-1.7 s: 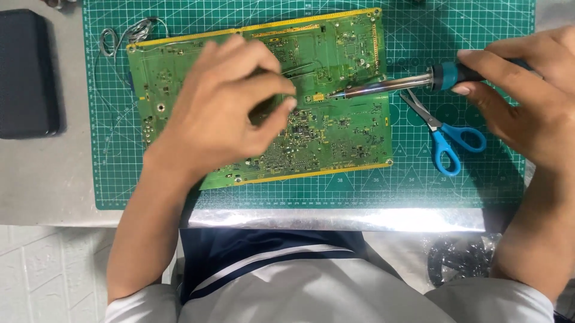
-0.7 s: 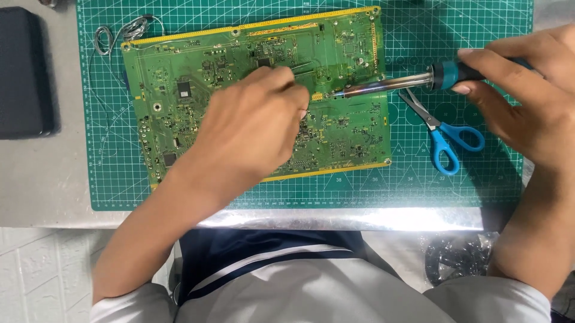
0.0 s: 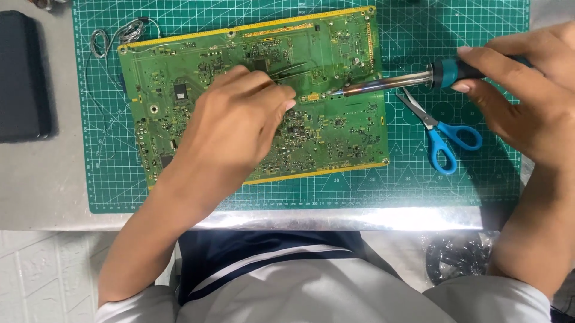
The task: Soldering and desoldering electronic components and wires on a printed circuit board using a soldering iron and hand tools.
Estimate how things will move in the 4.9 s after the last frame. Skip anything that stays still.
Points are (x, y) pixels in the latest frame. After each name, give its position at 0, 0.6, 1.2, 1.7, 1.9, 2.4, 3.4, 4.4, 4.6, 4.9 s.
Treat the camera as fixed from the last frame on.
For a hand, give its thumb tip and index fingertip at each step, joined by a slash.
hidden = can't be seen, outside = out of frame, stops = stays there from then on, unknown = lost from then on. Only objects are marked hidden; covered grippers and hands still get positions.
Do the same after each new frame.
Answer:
left hand: (287, 102)/(290, 100) (290, 87)/(287, 87) (292, 84)/(288, 90) (292, 87)/(288, 89) (292, 86)/(288, 92) (287, 82)/(284, 97) (304, 85)/(295, 110) stops

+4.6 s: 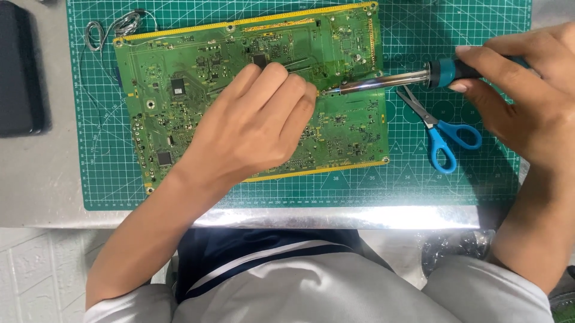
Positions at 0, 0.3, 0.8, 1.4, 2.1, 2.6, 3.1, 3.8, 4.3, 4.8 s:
teal soldering iron: (447, 72) (448, 71) (456, 68) (456, 68) (456, 68) (464, 64) outside outside outside outside
left hand: (305, 83)/(296, 108) (305, 81)/(296, 108) (308, 80)/(297, 104) (304, 81)/(297, 108) (305, 80)/(298, 107) (287, 78)/(290, 92) (293, 96)/(299, 92) (274, 100)/(290, 99) (269, 101)/(281, 104) (282, 90)/(270, 105)
right hand: (456, 79)/(464, 47) (458, 79)/(465, 47) (465, 76)/(474, 43) (464, 77)/(471, 45) (462, 76)/(471, 45) (468, 71)/(478, 39) outside outside (516, 76)/(519, 86) (447, 161)/(449, 128)

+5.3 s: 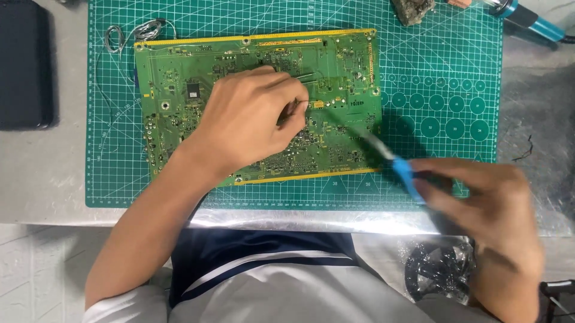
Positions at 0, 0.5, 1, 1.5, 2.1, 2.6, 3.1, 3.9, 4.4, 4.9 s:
blue-handled scissors: (395, 161) (348, 144) (346, 142) (346, 142) (355, 147) (349, 145) (346, 141) (361, 148) (420, 130) (418, 128)
metal tweezers: (302, 78) (302, 78) (302, 78) (302, 78) (302, 78) (302, 78) (302, 78) (302, 78) (302, 78) (323, 102)
left hand: (294, 103)/(294, 112) (293, 106)/(296, 114) (296, 108)/(302, 110) (294, 110)/(297, 117) (297, 110)/(292, 119) (292, 108)/(285, 119) (290, 107)/(286, 118) (278, 111)/(272, 119) (296, 120)/(302, 109) (277, 79)/(270, 79)
right hand: (417, 189)/(417, 162) (362, 169)/(361, 155) (359, 166)/(357, 151) (360, 165)/(356, 149) (371, 171)/(367, 149) (364, 171)/(359, 147) (361, 163)/(356, 144) (382, 171)/(374, 149) (429, 157)/(428, 141) (351, 105)/(356, 95)

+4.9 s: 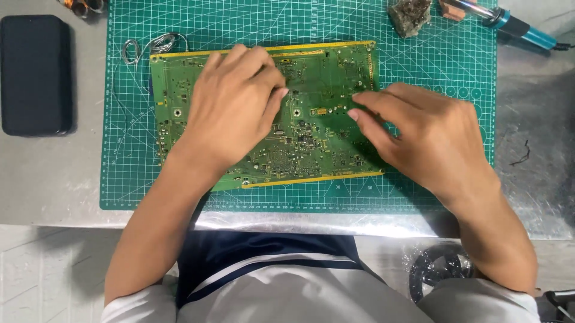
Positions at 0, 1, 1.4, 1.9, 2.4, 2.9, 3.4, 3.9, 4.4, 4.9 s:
metal tweezers: (326, 111) (367, 154) (409, 137) (382, 148) (355, 126) (347, 119) stops
large green circuit board: (268, 117) (268, 117) (271, 125) (266, 138) (285, 145) (291, 142) stops
left hand: (284, 88)/(277, 88) (286, 117)/(286, 50) (290, 119)/(272, 41) (284, 125)/(239, 63) (290, 119)/(247, 65) (281, 113)/(301, 102) (286, 117)/(307, 107) (284, 116)/(308, 104) stops
right hand: (353, 112)/(357, 102) (372, 165)/(365, 147) (400, 149)/(409, 142) (378, 151)/(380, 142) (358, 139)/(353, 127) (344, 126)/(342, 123) (346, 126)/(343, 120) (344, 121)/(345, 118) (348, 121)/(346, 114) (341, 121)/(341, 114)

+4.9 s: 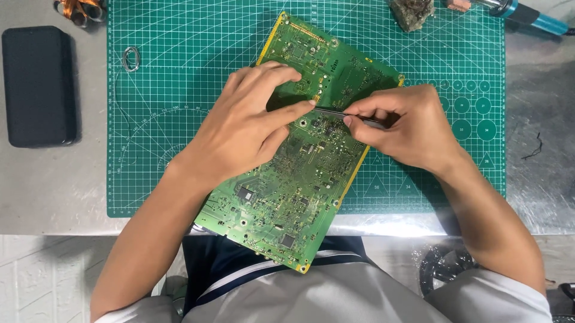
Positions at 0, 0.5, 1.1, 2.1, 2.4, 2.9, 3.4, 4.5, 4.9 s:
teal soldering iron: (509, 7) (509, 7) (509, 7) (509, 7) (509, 7) (509, 7) (509, 7) (509, 7) (501, 19)
metal tweezers: (354, 116) (355, 115) (360, 116) (421, 81) (443, 62) (486, 62) (410, 142) (388, 154) (388, 154)
large green circuit board: (296, 142) (297, 142) (297, 142) (294, 144) (289, 142) (271, 116) (255, 97) stops
left hand: (283, 117)/(310, 105) (283, 118)/(311, 106) (282, 115)/(310, 100) (347, 213)/(324, 125) (319, 202)/(316, 132) (281, 200)/(315, 120) (170, 101)/(182, 52) (118, 36)/(122, 35) outside
right hand: (345, 122)/(344, 115) (344, 119)/(346, 117) (356, 119)/(359, 116) (426, 85)/(428, 77) (450, 79)/(451, 76) (494, 67)/(492, 71) (412, 140)/(434, 157) (542, 91)/(521, 113) (535, 8)/(505, 46)

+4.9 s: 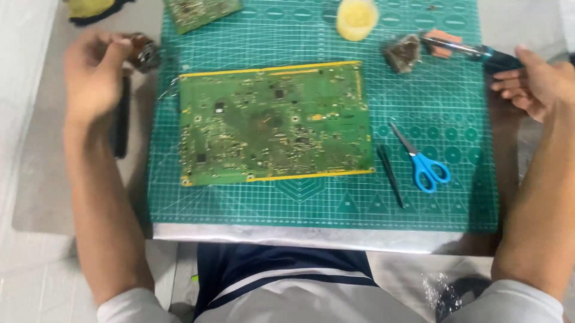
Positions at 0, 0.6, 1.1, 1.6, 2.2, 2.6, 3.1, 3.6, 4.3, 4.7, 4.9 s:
teal soldering iron: (487, 56) (498, 45) (470, 65) (429, 94) (388, 114) (381, 114) (383, 115) (380, 116) stops
small coil of solder wire: (167, 88) (166, 78) (163, 77) (197, 92) (289, 109) (276, 118) (289, 116) (290, 116) (295, 113) stops
left hand: (125, 42)/(124, 46) (160, 83)/(176, 65) (174, 81)/(172, 59) (204, 72)/(204, 71) (276, 106)/(280, 105) (270, 116)/(273, 115) (280, 111)/(279, 111) (269, 115)/(279, 112) (264, 102)/(279, 108) stops
right hand: (516, 46)/(496, 78) (523, 36)/(509, 58) (562, 17)/(558, 29) (474, 81)/(452, 83) (419, 110)/(409, 105) (412, 116)/(405, 105) (413, 117)/(405, 107) (409, 119)/(403, 109) (407, 121)/(403, 113) stops

